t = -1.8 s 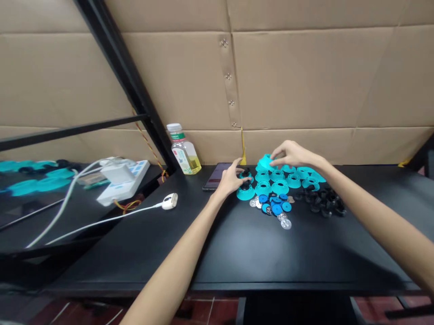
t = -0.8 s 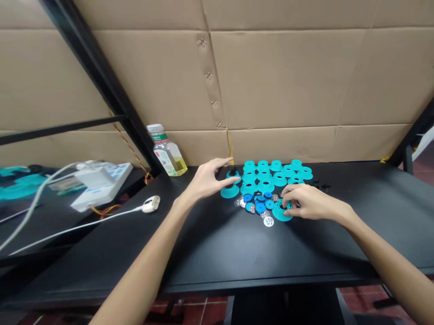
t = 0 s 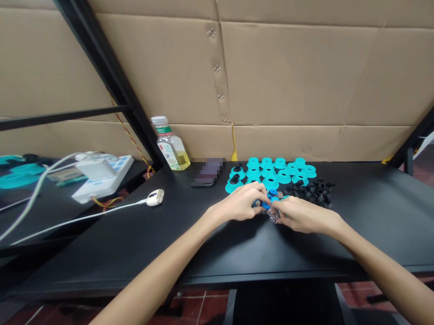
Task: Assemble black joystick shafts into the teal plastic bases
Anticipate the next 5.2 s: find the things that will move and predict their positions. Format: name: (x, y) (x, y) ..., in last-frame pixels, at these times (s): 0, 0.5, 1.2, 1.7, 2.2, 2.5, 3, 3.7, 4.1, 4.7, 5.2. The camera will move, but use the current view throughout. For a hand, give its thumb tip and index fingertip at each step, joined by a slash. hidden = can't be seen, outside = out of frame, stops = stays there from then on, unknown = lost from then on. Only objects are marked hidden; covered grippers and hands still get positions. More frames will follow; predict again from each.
perforated metal disc: (275, 216) (277, 204) (278, 190) (291, 196) (289, 199) (289, 200) (289, 202) (289, 202) (289, 202) (289, 202) hidden
blue washer: hidden hidden hidden (266, 204) (267, 203) (266, 203) (266, 200) (273, 190) (277, 190) (289, 197) (289, 203)
left hand: (262, 208)/(270, 209) (272, 207)/(278, 207) (279, 190)/(279, 189) (269, 190)/(268, 188) (267, 209)/(270, 199) (265, 208)/(269, 201) (267, 206)/(268, 197) (274, 190)/(271, 198) (277, 192)/(276, 198) (264, 207)/(268, 202) (263, 207)/(266, 206)
right hand: (280, 216)/(277, 220) (280, 205)/(283, 210) (278, 195)/(276, 189) (291, 199)/(291, 195) (289, 203)/(288, 199) (289, 203)/(287, 198) (291, 195)/(290, 195) (280, 190)/(277, 191) (280, 187)/(282, 191) (289, 192)/(291, 197) (289, 197)/(290, 201)

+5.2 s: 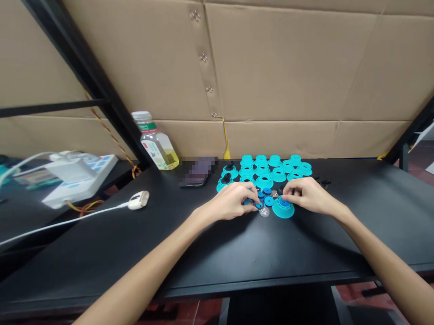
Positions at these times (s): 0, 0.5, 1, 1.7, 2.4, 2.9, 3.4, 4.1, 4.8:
perforated metal disc: hidden hidden hidden (273, 195) (284, 201) (285, 203) hidden hidden hidden
left hand: (257, 208)/(260, 207) (256, 208)/(262, 202) (258, 208)/(260, 208) (271, 194)/(270, 196) (277, 212)/(278, 203) (279, 214)/(282, 208) (280, 214)/(282, 206) (283, 215)/(282, 200) (280, 215)/(278, 184)
right hand: (283, 196)/(285, 201) (285, 197)/(284, 199) (285, 195)/(284, 200) (276, 190)/(276, 194) (285, 195)/(285, 201) (288, 196)/(286, 201) (289, 198)/(284, 199) (296, 180)/(298, 180) (287, 192)/(289, 189)

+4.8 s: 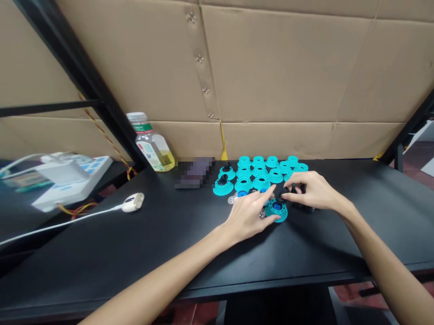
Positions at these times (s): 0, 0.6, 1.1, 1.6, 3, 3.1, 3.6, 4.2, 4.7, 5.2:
black joystick shaft: (279, 191) (290, 187) (292, 189) (280, 199) stops
left hand: (277, 216)/(274, 186) (280, 218)/(280, 203) (278, 214)/(278, 195) (277, 213)/(276, 186) (276, 215)/(274, 187) (276, 215)/(274, 188) (277, 214)/(273, 187) stops
right hand: (284, 194)/(286, 191) (293, 184)/(291, 182) (290, 189)/(289, 190) (280, 201)/(280, 200) (276, 201)/(279, 201) (276, 201)/(281, 202) (272, 199)/(282, 203) (268, 198)/(283, 204) (278, 191)/(281, 197) (279, 201)/(275, 200)

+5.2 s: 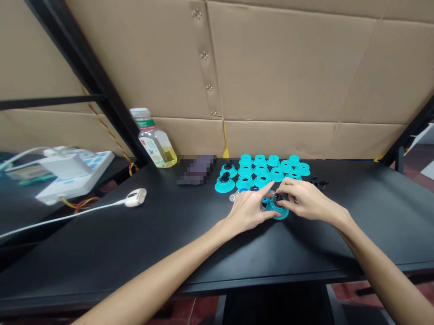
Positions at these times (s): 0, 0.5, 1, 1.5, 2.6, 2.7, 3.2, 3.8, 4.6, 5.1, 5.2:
left hand: (280, 214)/(274, 182) (280, 213)/(273, 182) (281, 213)/(271, 178) (281, 214)/(271, 178) (281, 214)/(268, 174) (281, 214)/(269, 174) (282, 214)/(269, 176) (281, 214)/(271, 181) (282, 213)/(276, 196) stops
right hand: (280, 199)/(276, 199) (279, 198)/(273, 194) (273, 195)/(282, 195) (283, 195)/(280, 193) (282, 196)/(281, 197) (279, 198)/(288, 201) (279, 202)/(282, 205) (276, 190)/(287, 200) (275, 197)/(283, 204) (274, 190)/(288, 201) (274, 191)/(289, 202)

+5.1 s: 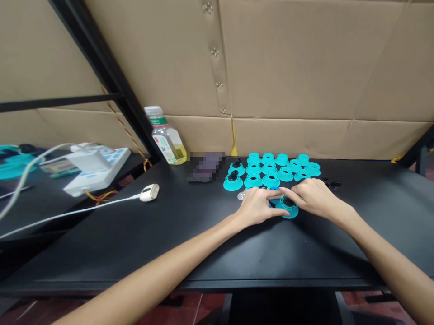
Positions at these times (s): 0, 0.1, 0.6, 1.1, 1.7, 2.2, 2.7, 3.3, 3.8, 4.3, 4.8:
teal plastic base: (288, 209) (288, 209) (288, 209) (288, 208) (286, 207) (288, 208) (288, 205) (285, 196) (282, 192) (243, 146) (240, 158)
black joystick shaft: (289, 201) (289, 202) (292, 198) (291, 196) (289, 195) (290, 194) (291, 198) (289, 190) (260, 156) (242, 135) (238, 151)
left hand: (291, 213)/(285, 196) (291, 213)/(285, 195) (290, 212)/(283, 194) (289, 210)/(283, 195) (288, 211)/(284, 192) (287, 211)/(285, 185) (288, 210)/(285, 171) (288, 205)/(281, 164) (284, 199)/(276, 162) (248, 145)/(240, 133) (247, 157)/(237, 151)
right hand: (284, 190)/(298, 201) (283, 191)/(299, 203) (281, 195)/(299, 204) (287, 198)/(291, 203) (283, 194)/(289, 199) (287, 194)/(281, 193) (286, 190)/(281, 183) (286, 185)/(280, 172) (285, 181)/(284, 175) (295, 171)/(298, 183) (296, 173)/(303, 192)

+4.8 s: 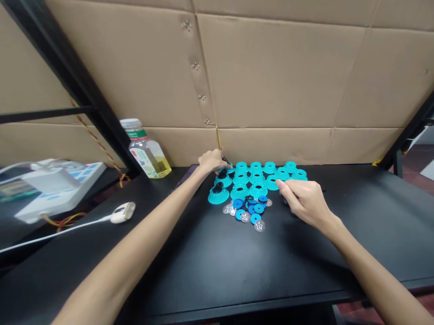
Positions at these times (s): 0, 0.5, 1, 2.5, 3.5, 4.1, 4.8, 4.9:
teal plastic base: (241, 166) (241, 166) (242, 167) (281, 220) stops
perforated metal disc: (260, 226) (260, 226) (260, 226) (260, 226) (270, 203) (280, 197) (280, 210) (280, 211)
left hand: (234, 167)/(224, 162) (240, 167)/(241, 159) (243, 170)/(244, 165) (274, 220)/(277, 211) (265, 209)/(262, 211) (261, 207)/(263, 202) (281, 221)/(275, 206) (281, 222)/(275, 207)
right hand: (279, 184)/(288, 203) (279, 185)/(291, 204) (281, 183)/(296, 202) (290, 180)/(304, 196) (275, 202)/(278, 211) (282, 196)/(283, 199) (283, 205)/(281, 209) (281, 206)/(280, 209)

